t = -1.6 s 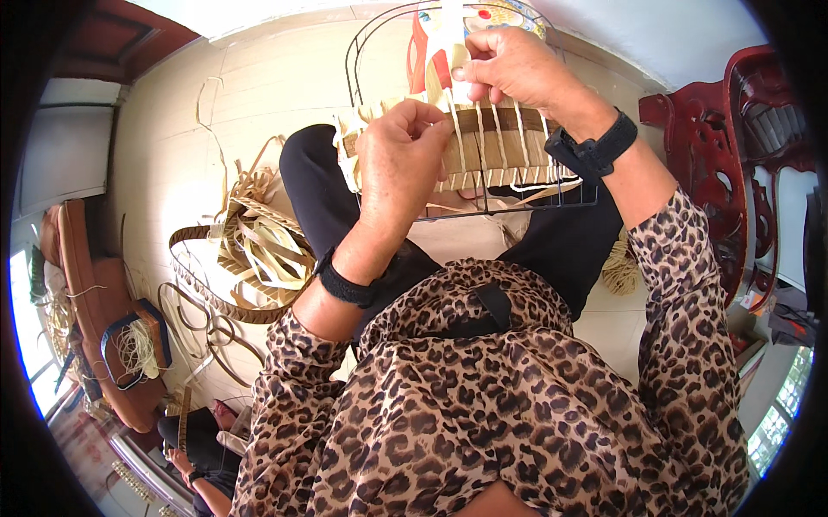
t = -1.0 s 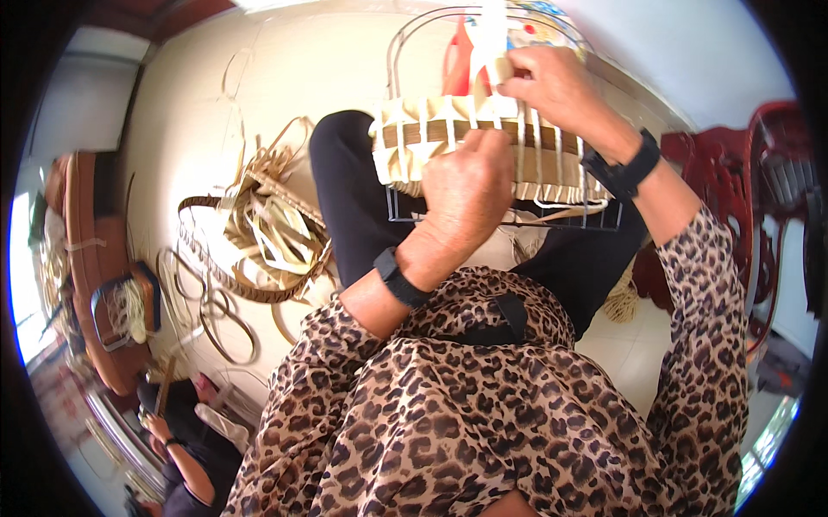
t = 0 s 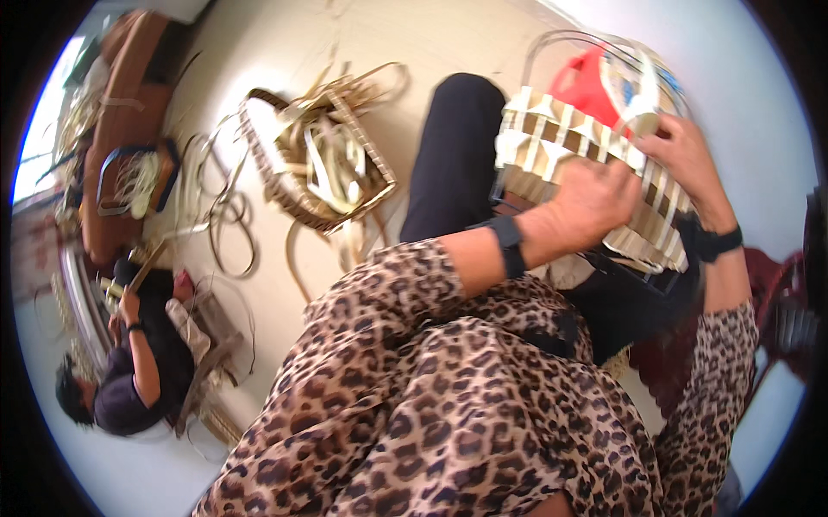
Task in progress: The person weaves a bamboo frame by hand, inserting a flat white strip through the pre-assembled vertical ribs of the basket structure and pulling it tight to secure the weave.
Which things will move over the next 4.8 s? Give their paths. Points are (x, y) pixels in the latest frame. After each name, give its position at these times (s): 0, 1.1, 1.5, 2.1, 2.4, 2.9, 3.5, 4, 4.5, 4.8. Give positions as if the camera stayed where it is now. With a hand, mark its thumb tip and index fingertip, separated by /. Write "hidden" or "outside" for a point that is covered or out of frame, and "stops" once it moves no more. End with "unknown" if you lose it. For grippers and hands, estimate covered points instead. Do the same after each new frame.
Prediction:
flat white weaving strip: (642, 114) (609, 103) (606, 114) (635, 114) (612, 111) (606, 113) (607, 125) (605, 124) (599, 180) (604, 190)
left hand: (624, 190)/(624, 183) (599, 169)/(595, 171) (593, 171)/(597, 155) (606, 163)/(606, 162) (596, 155)/(596, 151) (597, 146)/(592, 144) (587, 191)/(601, 180) (581, 193)/(595, 179) (567, 256)/(573, 246) (563, 271)/(578, 258)
right hand: (645, 132)/(645, 126) (618, 124)/(634, 123) (618, 133)/(628, 133) (633, 127)/(639, 125) (622, 125)/(630, 127) (616, 118)/(620, 122) (616, 146)/(633, 154) (614, 138)/(630, 146) (630, 161)/(628, 143) (645, 195)/(643, 162)

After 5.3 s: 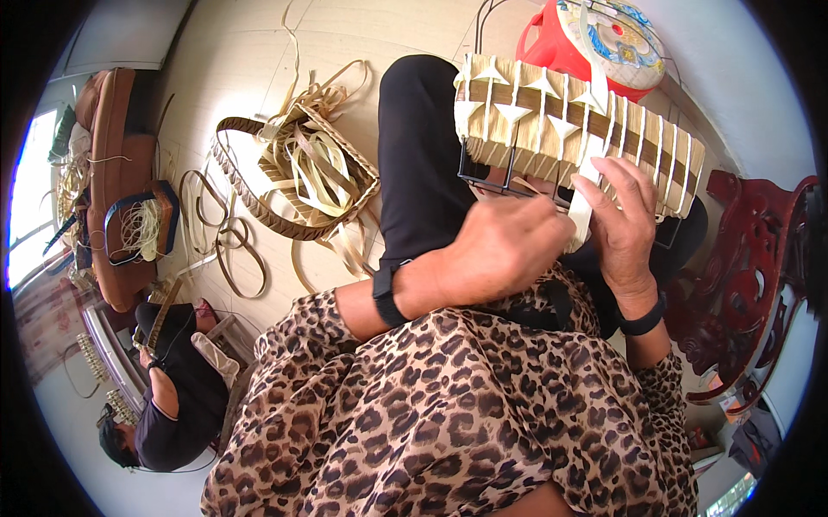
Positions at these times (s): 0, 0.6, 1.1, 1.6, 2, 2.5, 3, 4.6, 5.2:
woven basket on wire frame: (578, 136) (565, 151) (571, 148) (572, 151) (574, 148) (582, 148) stops
flat white weaving strip: (591, 155) (586, 173) (600, 179) (601, 178) (589, 168) (573, 164) (572, 166) (500, 303) (555, 238)
flat brown strip: hidden hidden hidden (270, 176) (308, 149) (345, 185) stops
left hand: (552, 223)/(566, 217) (331, 144)/(327, 144) (334, 145)/(336, 149) (249, 142)/(253, 150) (308, 150)/(302, 149) (490, 168)/(501, 159) (565, 166)/(562, 163) (503, 242)/(546, 271) (559, 297)/(561, 290)
right hand: (597, 189)/(589, 167) (580, 220)/(570, 204) (584, 226)/(582, 208) (585, 223)/(584, 206) (583, 219)/(579, 201) (561, 232)/(565, 217) (559, 240)/(561, 223) (547, 321)/(546, 280) (585, 242)/(581, 224)

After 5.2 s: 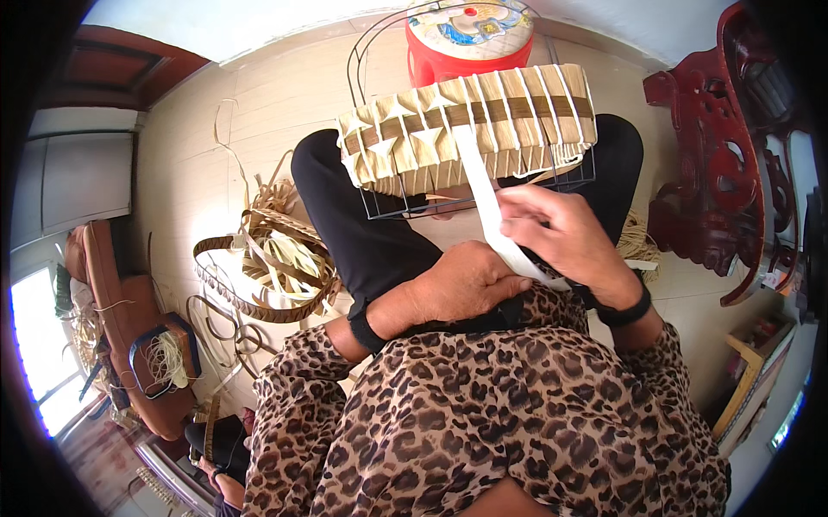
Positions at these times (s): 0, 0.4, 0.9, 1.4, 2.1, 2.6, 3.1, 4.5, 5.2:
woven basket on wire frame: (468, 129) (468, 129) (471, 128) (469, 125) (470, 128) (476, 125) (478, 126) (481, 129) (489, 132)
flat white weaving strip: (494, 226) (481, 234) (503, 223) (515, 219) (492, 146) (492, 147) (499, 128) (498, 188) (516, 202)
left hand: (530, 277)/(532, 270) (452, 214)/(456, 208) (467, 181)/(492, 149) (475, 206)/(484, 189) (475, 175)/(471, 178) (496, 177)/(495, 181) (506, 168)/(500, 164) (487, 100)/(480, 94) (482, 105)/(489, 96)
right hand: (517, 213)/(510, 199) (497, 234)/(501, 231) (520, 226)/(510, 229) (541, 226)/(536, 222) (513, 144)/(510, 121) (511, 132)/(523, 140) (516, 111)/(487, 125) (514, 151)/(515, 173) (527, 158)/(527, 181)

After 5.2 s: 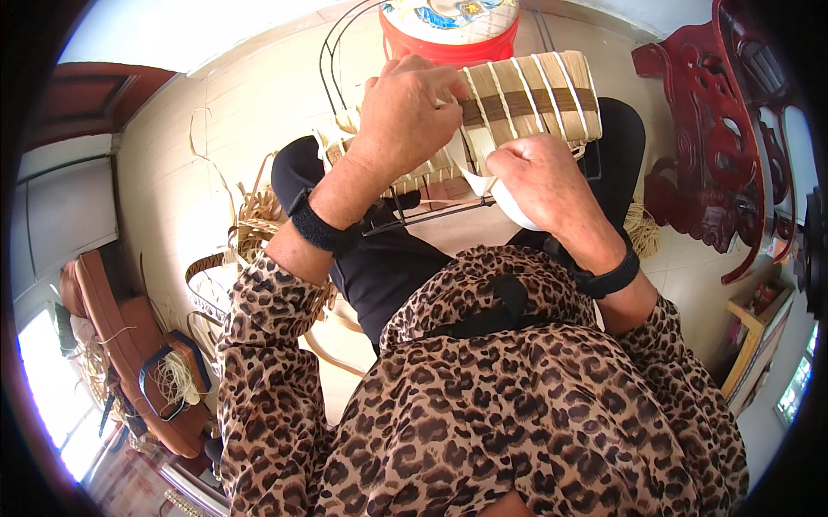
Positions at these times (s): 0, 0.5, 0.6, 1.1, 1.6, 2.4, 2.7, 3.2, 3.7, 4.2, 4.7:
flat white weaving strip: (498, 194) (501, 195) (500, 195) (500, 199) (493, 198) (485, 195) (480, 199) (472, 181) (474, 186) (450, 154) (435, 145)
left hand: (453, 96)/(460, 85) (469, 112)/(465, 89) (469, 110)/(465, 87) (453, 138)/(476, 124) (436, 148)/(478, 123) (437, 146)/(477, 117) (431, 146)/(471, 117) (429, 144)/(466, 116) (449, 81)/(453, 74) (437, 79)/(426, 83) (437, 80)/(428, 80)
right hand: (505, 147)/(508, 171) (511, 152)/(520, 175) (508, 152)/(520, 173) (497, 163)/(507, 170) (491, 162)/(498, 168) (485, 135)/(498, 161) (489, 152)/(502, 177) (489, 145)/(503, 166) (492, 144)/(501, 158) (472, 145)/(487, 155) (462, 136)/(475, 146)

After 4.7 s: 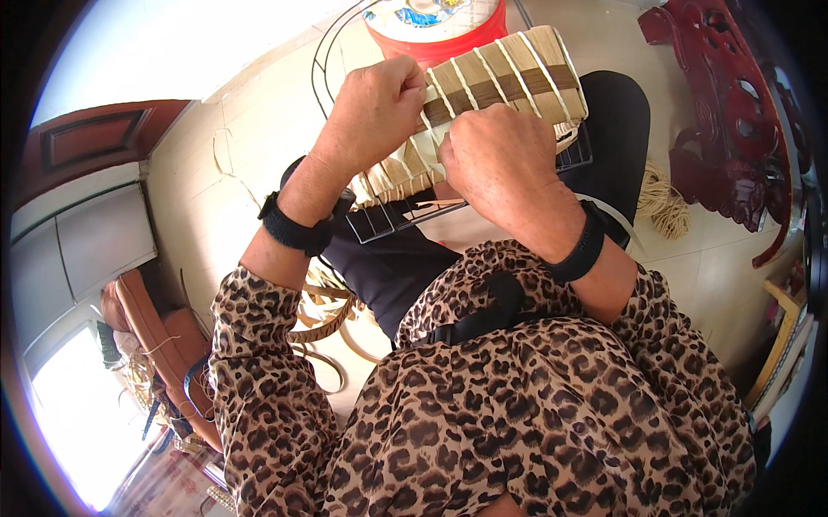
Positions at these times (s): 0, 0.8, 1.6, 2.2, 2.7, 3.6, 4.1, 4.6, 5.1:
woven basket on wire frame: (459, 116) (449, 133) (448, 129) (446, 124) (444, 129) (454, 128) stops
flat white weaving strip: (437, 145) (475, 163) (476, 157) (432, 68) (490, 163) (484, 152) (482, 147) (465, 133) (468, 132)
left hand: (430, 79)/(421, 80) (419, 56)/(409, 58) (417, 98)/(426, 88) (419, 136)/(412, 86) (436, 134)/(429, 90) (451, 130)/(443, 92) (451, 129)/(446, 93) (399, 29)/(401, 38) (404, 17)/(407, 33)
right hand: (463, 132)/(479, 140) (444, 80)/(453, 77) (437, 72)/(448, 78) (453, 117)/(447, 101) (453, 62)/(458, 59) (418, 82)/(425, 83) (413, 76)/(425, 76) (427, 49)/(417, 48) (430, 53)/(428, 49)

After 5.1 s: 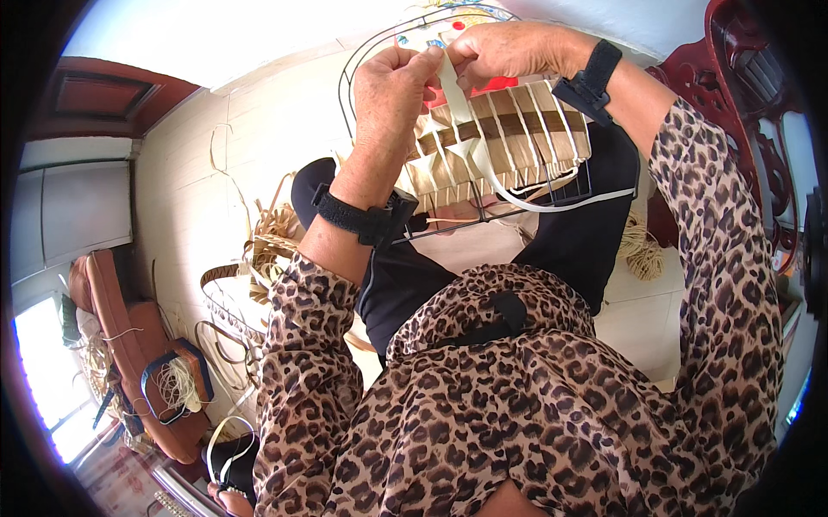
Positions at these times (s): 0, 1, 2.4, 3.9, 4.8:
flat white weaving strip: (481, 158) (476, 156) (476, 157) (452, 51) (475, 63)
left hand: (447, 41)/(443, 56) (422, 43)/(430, 52) (432, 42)/(440, 54) (463, 35)/(470, 41) (488, 70)/(480, 76)
right hand: (461, 79)/(457, 75) (466, 75)/(449, 80) (457, 47)/(458, 58) outside (491, 92)/(507, 69)

